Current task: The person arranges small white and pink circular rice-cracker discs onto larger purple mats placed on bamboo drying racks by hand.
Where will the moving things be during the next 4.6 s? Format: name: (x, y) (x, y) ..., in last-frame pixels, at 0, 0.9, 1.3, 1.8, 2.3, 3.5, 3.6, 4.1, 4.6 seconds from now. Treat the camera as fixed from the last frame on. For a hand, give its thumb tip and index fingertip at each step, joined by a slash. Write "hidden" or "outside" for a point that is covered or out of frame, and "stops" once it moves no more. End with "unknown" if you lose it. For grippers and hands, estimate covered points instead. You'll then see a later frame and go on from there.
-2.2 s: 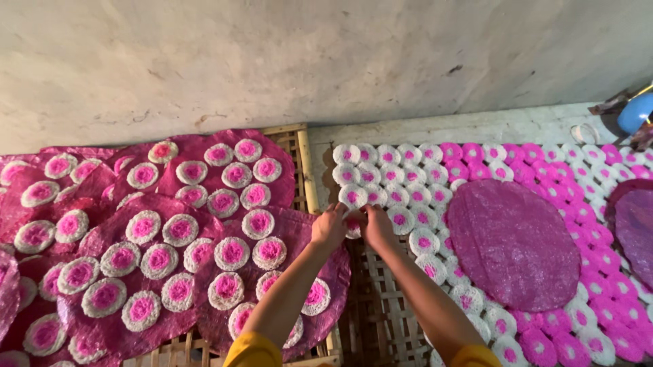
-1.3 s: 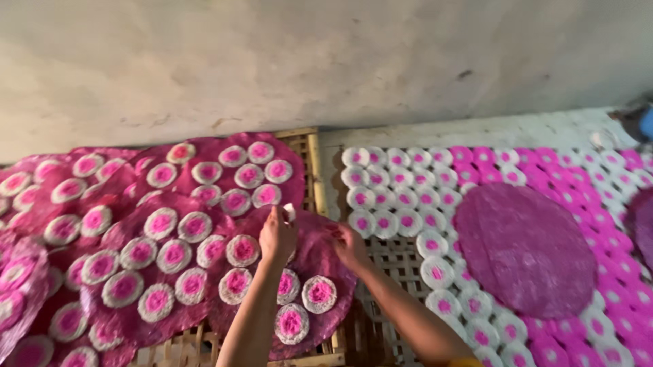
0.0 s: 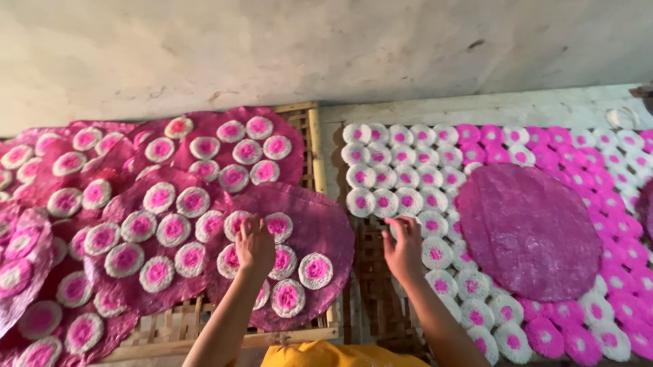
white and pink cracker disc: (276, 227) (405, 260) (410, 254) (418, 252) stops
white and pink cracker disc: (315, 270) (315, 270) (315, 270) (329, 280) (406, 288) (419, 281) stops
white and pink cracker disc: (281, 261) (281, 261) (281, 261) (281, 261) (281, 261) (314, 296) (327, 300) (419, 311) (417, 309)
white and pink cracker disc: (288, 297) (288, 297) (288, 297) (288, 297) (288, 297) (288, 297) (288, 297) (288, 297) (306, 318)
left hand: (275, 232)/(263, 215) (405, 252)/(400, 244) (381, 245)/(382, 236) (325, 280)/(323, 269) (401, 282)/(406, 270) (316, 290)/(314, 278) (331, 296)/(329, 282) (413, 305)/(417, 292) (324, 302)/(336, 284)
right hand: (384, 231)/(389, 220) (416, 258)/(420, 249) (419, 254)/(428, 240) (351, 295)/(352, 285) (413, 286)/(415, 277) (336, 281)/(338, 272) (348, 286)/(347, 278) (426, 315)/(433, 307) (391, 318)/(399, 307)

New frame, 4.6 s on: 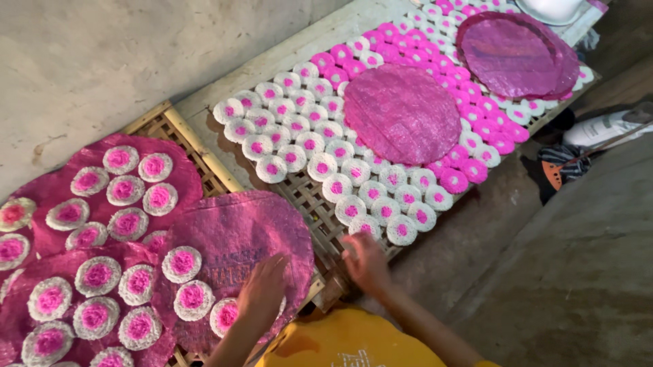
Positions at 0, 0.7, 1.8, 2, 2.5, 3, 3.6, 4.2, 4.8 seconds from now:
white and pink cracker disc: (278, 304) (251, 337) (377, 243) (377, 250) stops
white and pink cracker disc: (181, 264) (181, 264) (181, 264) (176, 273) (164, 272) (288, 202) (295, 185) stops
white and pink cracker disc: (193, 300) (193, 300) (193, 300) (193, 300) (193, 300) (193, 300) (193, 300) (202, 324) (280, 245)
left hand: (286, 281)/(287, 259) (252, 328)/(250, 316) (311, 240)/(305, 229) (213, 276)/(200, 264) (164, 275)/(155, 274) (273, 198)/(279, 194) (282, 204)/(274, 198) (196, 323)/(187, 312) (293, 254)/(278, 232)
right hand: (346, 251)/(347, 238) (299, 292)/(296, 279) (378, 238)/(382, 221) (304, 258)/(297, 243) (264, 286)/(252, 273) (294, 199)/(289, 195) (302, 183)/(299, 169) (266, 284)/(253, 270) (286, 241)/(277, 234)

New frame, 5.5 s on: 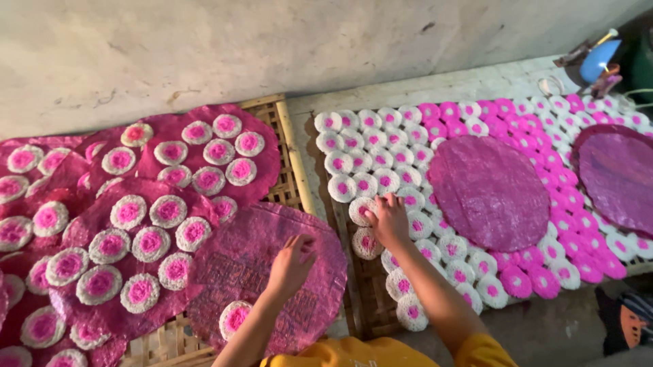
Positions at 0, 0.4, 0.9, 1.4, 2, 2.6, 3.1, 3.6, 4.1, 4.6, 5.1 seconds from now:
white and pink cracker disc: (237, 319) (242, 320) (245, 328) (301, 311) (372, 275) stops
white and pink cracker disc: (193, 233) (193, 233) (193, 233) (193, 233) (193, 233) (193, 233) (193, 233) (193, 233) (218, 224) (371, 310) (378, 301)
round purple mat with printed lettering: (267, 277) (267, 277) (267, 277) (267, 277) (267, 277) (292, 269) (504, 172) (480, 194) (486, 189) stops
left hand: (314, 253)/(311, 240) (248, 311)/(238, 287) (248, 321)/(245, 303) (278, 283)/(276, 271) (241, 294)/(239, 278) (231, 302)/(223, 287) (245, 310)/(235, 302) (171, 242)/(154, 245) (226, 236)/(222, 232) (346, 323)/(349, 308) (347, 305)/(349, 296)
right hand: (367, 215)/(375, 201) (363, 210)/(366, 200) (335, 244)/(335, 235) (303, 302)/(301, 290) (376, 272)/(384, 256) (349, 222)/(354, 218) (579, 180)/(574, 183) (487, 242)/(498, 232) (306, 269)/(298, 260) (389, 298)/(377, 291) (383, 295)/(389, 281)

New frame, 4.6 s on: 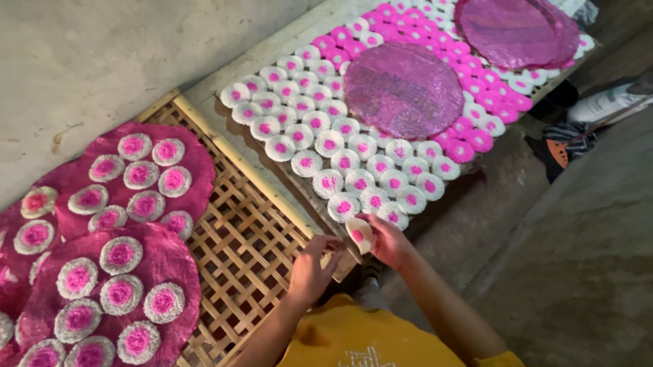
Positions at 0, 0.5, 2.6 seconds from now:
round purple mat with printed lettering: (402, 90) (402, 90) (486, 39)
left hand: (342, 254)/(338, 241) (336, 241)/(334, 233) unknown
right hand: (370, 219)/(358, 219) (363, 219)/(362, 205) (520, 24)/(536, 13)

